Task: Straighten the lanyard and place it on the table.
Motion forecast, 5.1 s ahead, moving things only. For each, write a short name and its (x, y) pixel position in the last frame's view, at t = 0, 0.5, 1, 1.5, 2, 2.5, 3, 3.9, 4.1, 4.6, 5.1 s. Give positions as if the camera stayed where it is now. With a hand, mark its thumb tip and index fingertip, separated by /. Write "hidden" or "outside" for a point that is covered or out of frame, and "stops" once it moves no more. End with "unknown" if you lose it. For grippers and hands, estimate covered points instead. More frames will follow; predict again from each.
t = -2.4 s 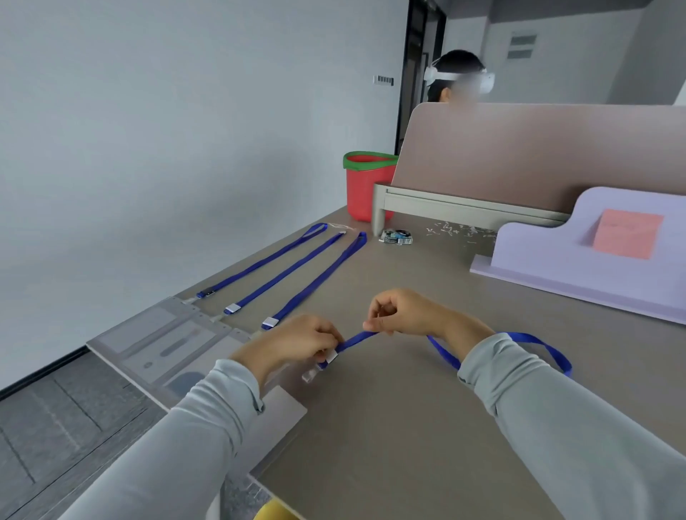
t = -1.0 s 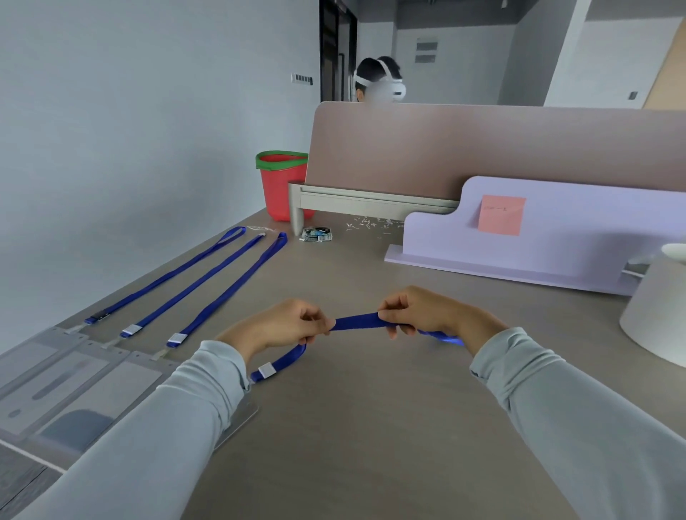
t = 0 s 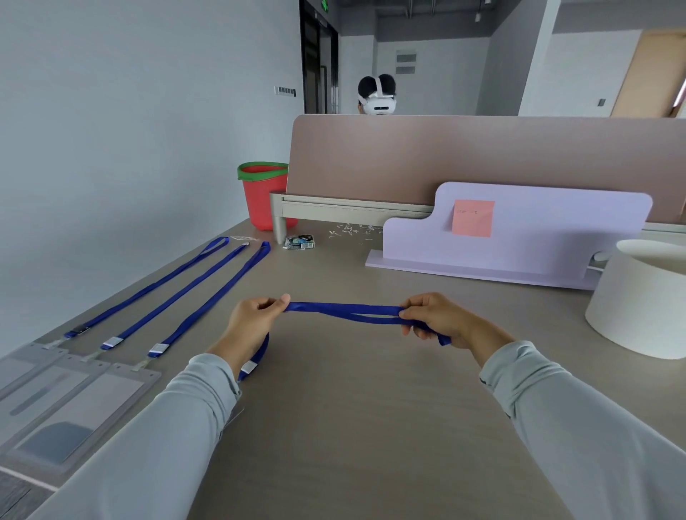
blue lanyard with clear badge holder: (327, 309) (333, 301) (338, 302) (343, 311) (294, 321) (267, 309) (268, 305) (265, 300) (264, 303) (264, 311) (254, 318)
left hand: (289, 293)/(290, 313) (288, 293)/(289, 310) (295, 297)/(294, 311) (302, 313)/(293, 333) (264, 306)/(261, 322) (261, 305)/(259, 318) (260, 305)/(261, 319) (260, 302)/(260, 314) (259, 302)/(259, 315) (239, 307)/(237, 306) (193, 398)/(224, 388)
right hand: (402, 315)/(392, 319) (435, 290)/(430, 295) (447, 276)/(445, 278) (444, 284)/(449, 279) (348, 269)/(348, 260) (301, 262)/(299, 251) (304, 284)/(291, 282) (283, 274)/(278, 276) (279, 283)/(276, 285) (260, 292)/(258, 290) (236, 337)/(254, 317)

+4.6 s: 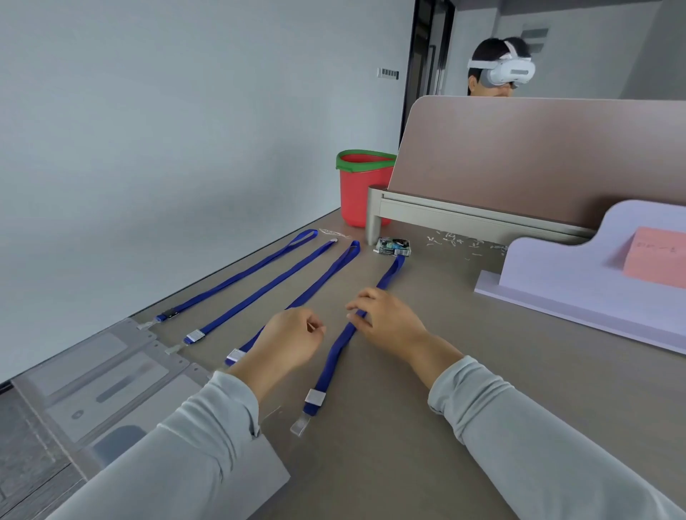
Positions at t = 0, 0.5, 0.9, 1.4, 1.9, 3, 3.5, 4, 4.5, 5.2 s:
blue lanyard with clear badge holder: (349, 330) (341, 347) (327, 365) (311, 363) (307, 363) (321, 341) (332, 326) (340, 316) (340, 320) (349, 314)
left hand: (324, 325)/(322, 321) (263, 443)/(299, 434) (262, 490)/(279, 434) (259, 470)/(270, 416) (248, 476)/(260, 416) (273, 396)/(287, 375) (316, 339)/(308, 357) (322, 336)/(330, 337) (344, 313)/(351, 311) (365, 284)/(366, 280)
right hand: (349, 309)/(345, 303) (317, 360)/(337, 336) (305, 369)/(328, 343) (285, 365)/(320, 323) (281, 367)/(317, 322) (321, 337)/(339, 308) (335, 316)/(349, 298) (352, 295)/(361, 285) (368, 275)/(373, 262) (393, 256)/(382, 252)

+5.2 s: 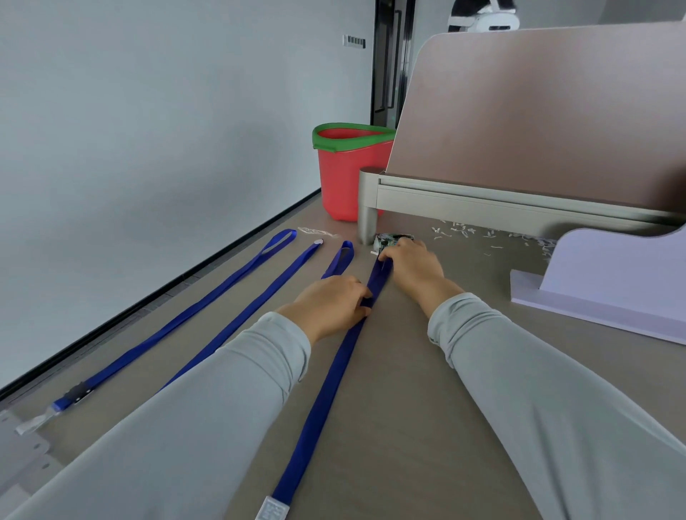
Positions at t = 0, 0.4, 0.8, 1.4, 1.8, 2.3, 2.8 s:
blue lanyard with clear badge holder: (348, 343) (345, 348) (343, 348) (342, 350) (341, 348) (336, 357) (323, 403)
left hand: (369, 307)/(368, 298) (370, 303)/(372, 285) (369, 304)/(376, 282) (371, 300)/(373, 281) (362, 301)/(361, 296) (336, 410)/(338, 402) outside/(321, 461)
right hand: (397, 260)/(381, 254) (400, 256)/(386, 255) (400, 244)/(402, 254) (392, 250)/(390, 247) (374, 273)/(375, 276) (339, 328)/(354, 300) (323, 363)/(345, 318)

